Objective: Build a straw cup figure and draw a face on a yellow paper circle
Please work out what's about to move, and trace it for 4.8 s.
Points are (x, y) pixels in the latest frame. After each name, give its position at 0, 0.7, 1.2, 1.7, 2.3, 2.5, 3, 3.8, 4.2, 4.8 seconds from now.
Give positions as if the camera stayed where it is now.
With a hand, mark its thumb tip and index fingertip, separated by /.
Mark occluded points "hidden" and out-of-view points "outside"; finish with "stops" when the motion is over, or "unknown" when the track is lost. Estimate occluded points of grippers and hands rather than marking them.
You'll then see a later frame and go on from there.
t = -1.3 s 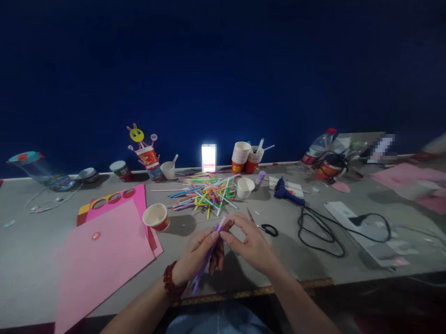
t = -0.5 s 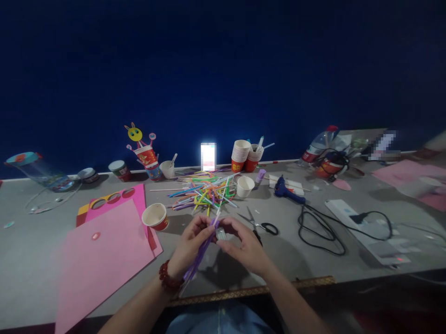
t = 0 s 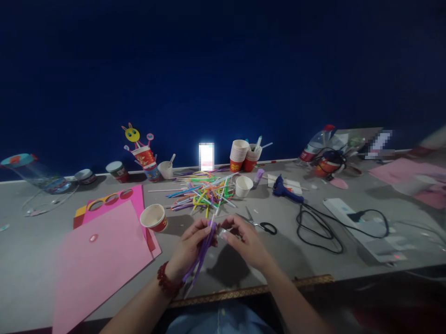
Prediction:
purple and pink straw bundle: (205, 246) (203, 246) (206, 246) (206, 242) (211, 248) (212, 249) (212, 250) (207, 255) (208, 259) (226, 273)
clear tape roll: (223, 234) (220, 229) (220, 223) (218, 217) (225, 224) (225, 225) (226, 226) (223, 227) (225, 231) (226, 234)
black-handled scissors: (259, 226) (258, 228) (267, 234) (228, 270) (224, 259) (224, 260) (223, 260) (264, 238) (259, 236) (259, 236)
left hand: (223, 228)/(225, 228) (218, 226)/(224, 224) (217, 224)/(220, 222) (212, 221)/(215, 216) (220, 227)/(222, 225) (220, 228)/(223, 226) (220, 227)/(223, 226) (219, 234)/(223, 235) (222, 242)/(224, 243) (234, 278)/(247, 275)
right hand: (233, 235)/(232, 229) (266, 230)/(271, 225) (285, 241)/(287, 243) (243, 294)/(240, 287) (237, 273)/(236, 271) (238, 271)/(237, 271) (233, 267)/(238, 272) (285, 246)/(282, 240) (273, 237)/(271, 227) (249, 250)/(245, 246)

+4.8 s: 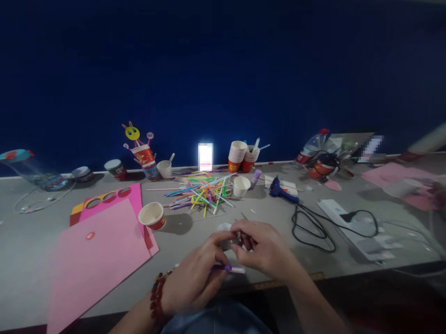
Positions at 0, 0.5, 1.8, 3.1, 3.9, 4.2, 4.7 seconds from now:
purple and pink straw bundle: (224, 268) (225, 266) (199, 249) (214, 259) (206, 255) (206, 252) (213, 247)
clear tape roll: (225, 230) (224, 230) (261, 212) stops
left hand: (232, 273)/(245, 270) (232, 272)/(248, 269) (213, 224)/(218, 222) (228, 241)/(224, 249) (223, 230)/(226, 241) (224, 228)/(231, 236) (231, 238)/(231, 243)
right hand: (247, 247)/(243, 243) (244, 243)/(240, 243) (274, 217)/(272, 214) (227, 232)/(236, 239) (221, 233)/(228, 232) (221, 226)/(232, 227) (221, 222)/(228, 224)

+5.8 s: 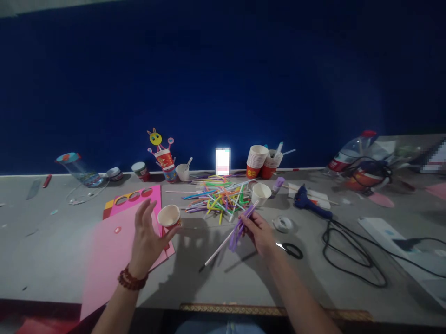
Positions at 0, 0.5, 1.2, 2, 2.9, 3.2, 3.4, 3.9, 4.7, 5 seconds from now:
purple and pink straw bundle: (237, 230) (247, 226) (295, 242) (265, 225) (253, 256) (248, 245) (242, 241) (238, 238) (241, 251) (245, 267)
red paper cup with holes: (169, 219) (183, 222) (218, 245) (223, 243) (223, 254) (221, 254) (219, 253) (218, 251) (216, 248) (215, 247)
left hand: (188, 225)/(168, 203) (192, 225)/(191, 205) (231, 274)/(231, 224) (239, 262)/(234, 224) (237, 277)/(229, 235) (237, 282)/(232, 236) (235, 280)/(228, 235) (234, 277)/(224, 234) (231, 276)/(222, 233) (232, 274)/(221, 233)
right hand: (252, 217)/(251, 218) (261, 216)/(259, 217) (313, 241)/(308, 238) (281, 221)/(279, 218) (257, 258)/(250, 258) (252, 244)/(250, 245) (248, 238)/(248, 237) (247, 234)/(245, 232) (232, 250)/(229, 246) (232, 254)/(223, 255)

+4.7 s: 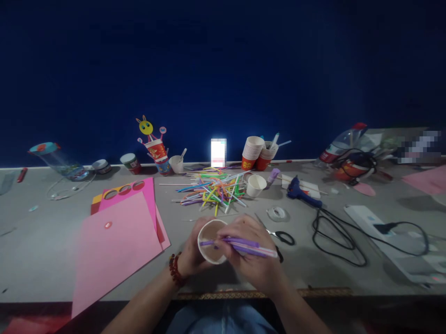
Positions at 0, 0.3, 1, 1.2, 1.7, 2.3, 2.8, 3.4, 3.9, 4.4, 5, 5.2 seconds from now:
purple and pink straw bundle: (240, 244) (245, 259) (248, 259) (248, 258) (236, 246) (227, 215) (233, 221) (232, 220) (227, 223) (228, 227) (230, 211) (228, 212)
red paper cup with holes: (214, 241) (213, 240) (213, 242) (213, 242) (215, 241) (220, 240) (225, 245) (224, 243) (222, 242) (218, 239) stops
left hand: (229, 267)/(220, 226) (230, 265)/(218, 225) (230, 267)/(221, 226) (232, 269)/(227, 226) (235, 271)/(231, 224) (238, 268)/(228, 220) (242, 275)/(239, 228) (241, 272)/(236, 225) (240, 270)/(234, 224) (236, 263)/(228, 222) (238, 262)/(230, 218) (233, 267)/(230, 220)
right hand: (231, 242)/(228, 239) (231, 247)/(222, 248) (228, 251)/(223, 254) (229, 249)/(222, 255) (224, 242)/(217, 240) (239, 223)/(239, 235) (242, 232)/(235, 234) (251, 234)/(247, 241) (244, 235)/(235, 236) (239, 240)/(238, 243) (232, 217)/(240, 217) (231, 215)/(234, 220)

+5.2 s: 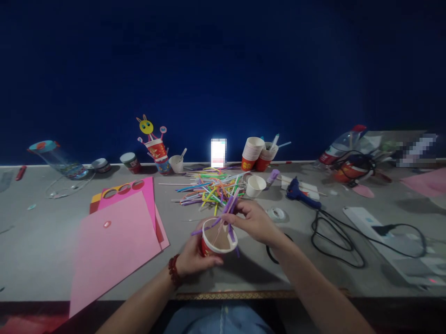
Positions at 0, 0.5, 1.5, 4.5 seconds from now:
purple and pink straw bundle: (227, 212) (224, 211) (216, 208) (202, 209)
red paper cup with holes: (218, 239) (217, 238) (215, 234) (207, 228)
left hand: (232, 268)/(229, 221) (232, 264)/(228, 221) (231, 258)/(226, 221) (226, 241)/(219, 222)
right hand: (231, 216)/(233, 221) (227, 221)/(229, 223) (232, 216)/(229, 218) (233, 241)/(234, 224)

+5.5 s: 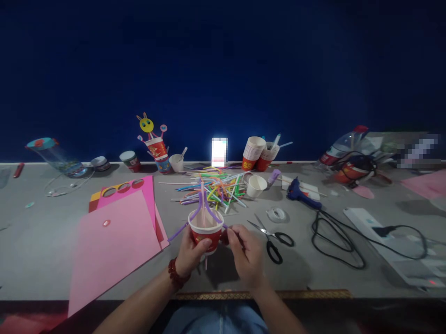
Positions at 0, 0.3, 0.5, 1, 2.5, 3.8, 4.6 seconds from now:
purple and pink straw bundle: (203, 205) (203, 203) (205, 203) (207, 204) (206, 204) (214, 206) (213, 203)
left hand: (219, 239)/(215, 221) (219, 233)/(218, 221) (223, 239)/(220, 221) (226, 239)/(221, 221) (226, 237)/(222, 219) (229, 244)/(225, 224) (223, 229)/(222, 217)
right hand: (240, 232)/(236, 243) (242, 231)/(236, 234) (241, 229)/(235, 234) (240, 229)/(235, 231) (244, 225)/(240, 221) (229, 206)/(226, 207) (239, 227)/(235, 217)

